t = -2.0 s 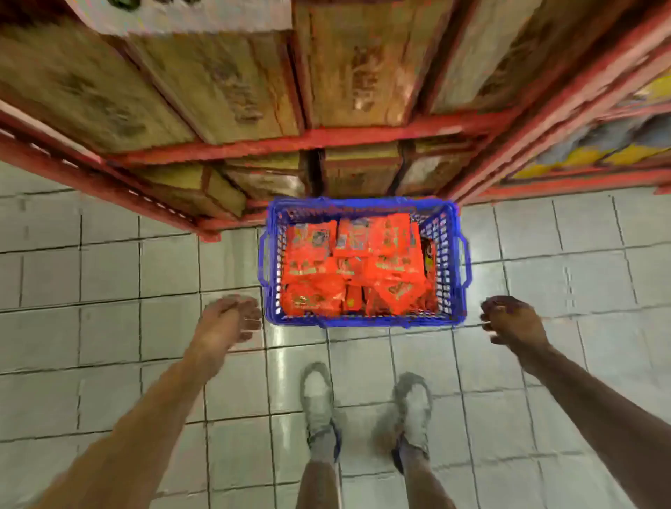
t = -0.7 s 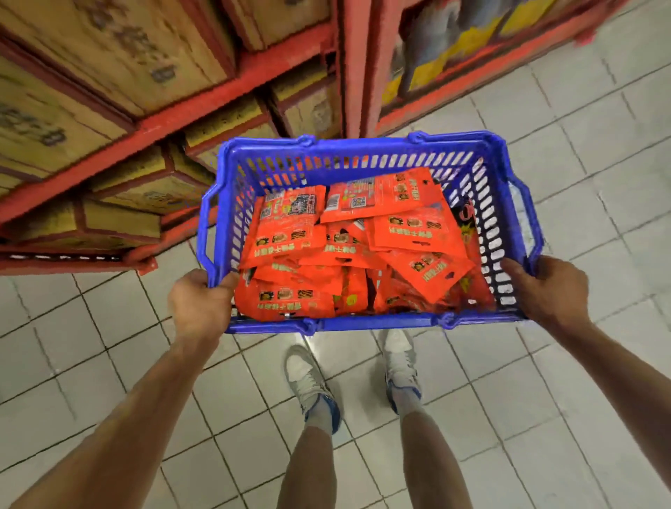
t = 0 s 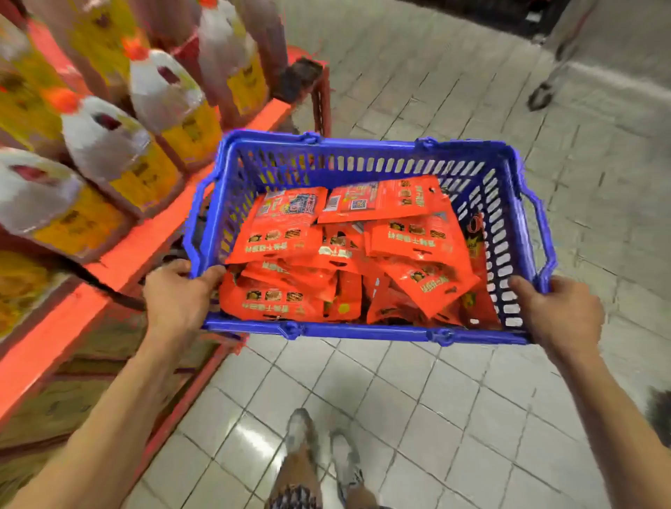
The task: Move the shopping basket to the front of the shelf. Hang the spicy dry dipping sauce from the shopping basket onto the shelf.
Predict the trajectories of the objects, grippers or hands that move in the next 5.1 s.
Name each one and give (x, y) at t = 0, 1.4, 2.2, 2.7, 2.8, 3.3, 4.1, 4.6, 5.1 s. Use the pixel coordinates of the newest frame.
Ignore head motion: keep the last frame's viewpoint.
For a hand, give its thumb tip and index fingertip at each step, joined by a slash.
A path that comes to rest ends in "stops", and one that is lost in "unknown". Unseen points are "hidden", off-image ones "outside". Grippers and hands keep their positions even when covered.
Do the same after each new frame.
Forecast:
blue shopping basket: (369, 239) outside outside outside outside outside outside stops
red dipping seasoning packet: (380, 199) (380, 199) (380, 199) (380, 199) (380, 199) (380, 199) (380, 199) outside outside
red dipping seasoning packet: (413, 237) (413, 237) (413, 237) (413, 237) (413, 237) (413, 237) (413, 237) (488, 1) outside
left hand: (223, 268)/(215, 278) outside outside outside outside outside outside outside outside
right hand: (515, 274)/(525, 298) outside outside outside outside outside outside/(516, 3) (490, 5)/outside outside

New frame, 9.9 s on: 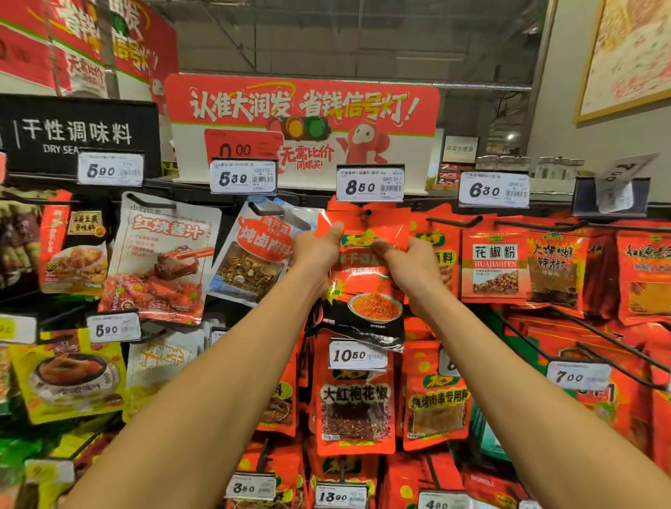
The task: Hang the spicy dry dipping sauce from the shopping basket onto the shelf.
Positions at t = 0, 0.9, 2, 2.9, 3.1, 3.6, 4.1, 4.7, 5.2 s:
red dipping seasoning packet: (362, 278) (359, 258) hidden hidden hidden hidden hidden hidden hidden
left hand: (343, 222)/(340, 234) (336, 259)/(336, 247) outside outside outside outside outside outside outside
right hand: (374, 241)/(375, 252) (389, 249)/(390, 248) outside outside outside outside outside outside outside

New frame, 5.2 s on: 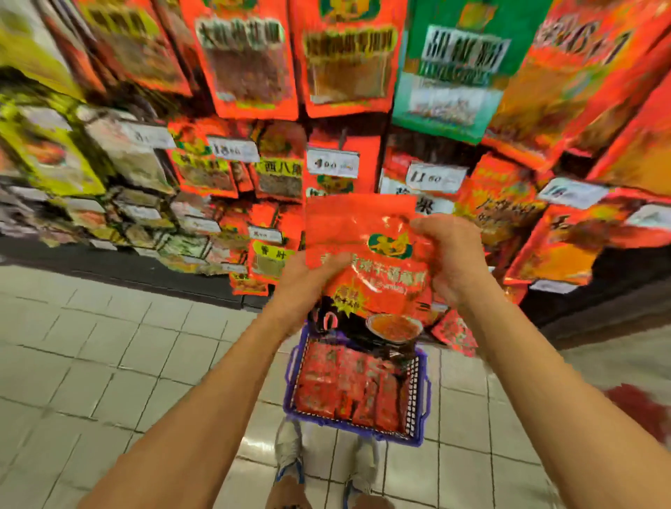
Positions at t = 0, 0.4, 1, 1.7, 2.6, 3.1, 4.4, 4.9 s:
red dipping seasoning packet: (341, 262) outside outside outside outside outside outside outside
red dipping seasoning packet: (380, 275) (366, 4) hidden outside hidden hidden hidden hidden
left hand: (350, 261)/(354, 251) outside outside outside outside outside outside outside
right hand: (406, 228)/(414, 227) outside unknown

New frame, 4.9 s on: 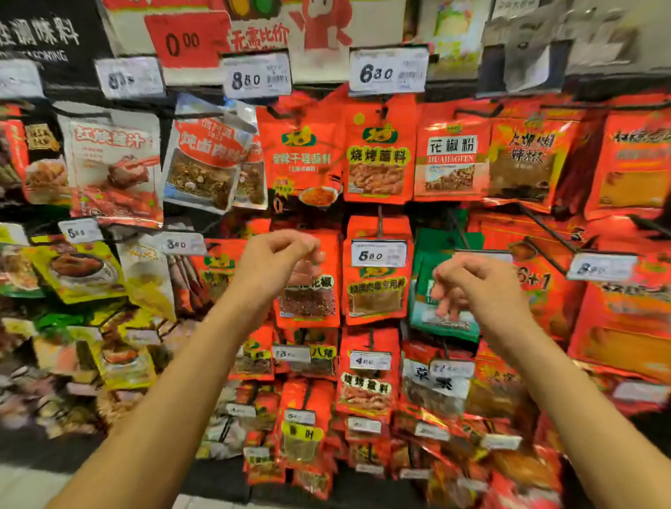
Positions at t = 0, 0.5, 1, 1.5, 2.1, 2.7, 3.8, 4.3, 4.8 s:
red dipping seasoning packet: hidden outside outside outside outside outside (223, 281) (228, 227) (278, 197)
red dipping seasoning packet: hidden outside outside outside outside outside (347, 222) (307, 175) (348, 158)
left hand: (312, 244)/(318, 250) (391, 503)/(400, 506) outside outside outside (352, 506)/outside (193, 201)/(192, 218) (198, 157)/(199, 167) (254, 126)/(253, 138)
right hand: (440, 274)/(438, 284) outside outside outside outside (448, 505)/(447, 507) (354, 154)/(353, 160) (296, 127)/(297, 142) (334, 131)/(327, 136)

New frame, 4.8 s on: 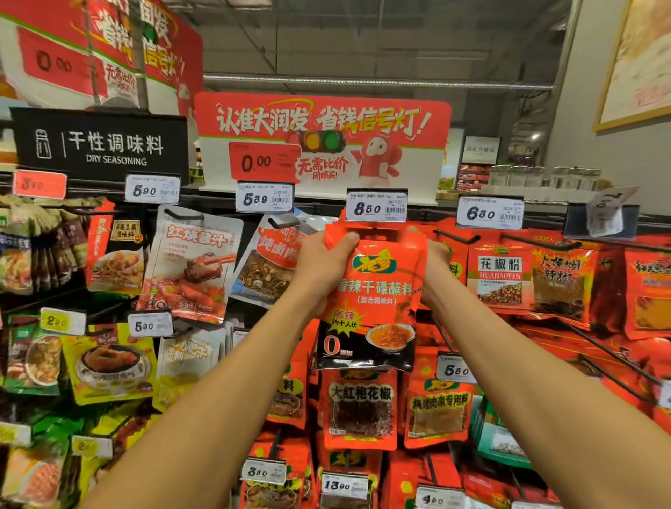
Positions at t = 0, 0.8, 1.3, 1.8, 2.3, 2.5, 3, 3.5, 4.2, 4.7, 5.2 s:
red dipping seasoning packet: (371, 298) (372, 296) (371, 272) (369, 261) (372, 270) (365, 267) (368, 271) (388, 265) hidden hidden hidden
left hand: (354, 234)/(353, 244) (370, 278)/(368, 279) (370, 282)/(343, 260) (361, 266)/(332, 256) (363, 284)/(359, 278) (345, 272)/(339, 270) (353, 275)/(344, 274) (365, 297)/(370, 307) outside outside outside
right hand: (411, 241)/(407, 244) (392, 265)/(403, 263) (371, 267)/(414, 252) (366, 256)/(407, 254) (391, 282)/(398, 283) (369, 278)/(376, 282) (378, 279)/(392, 278) (483, 309)/(479, 319) outside outside outside

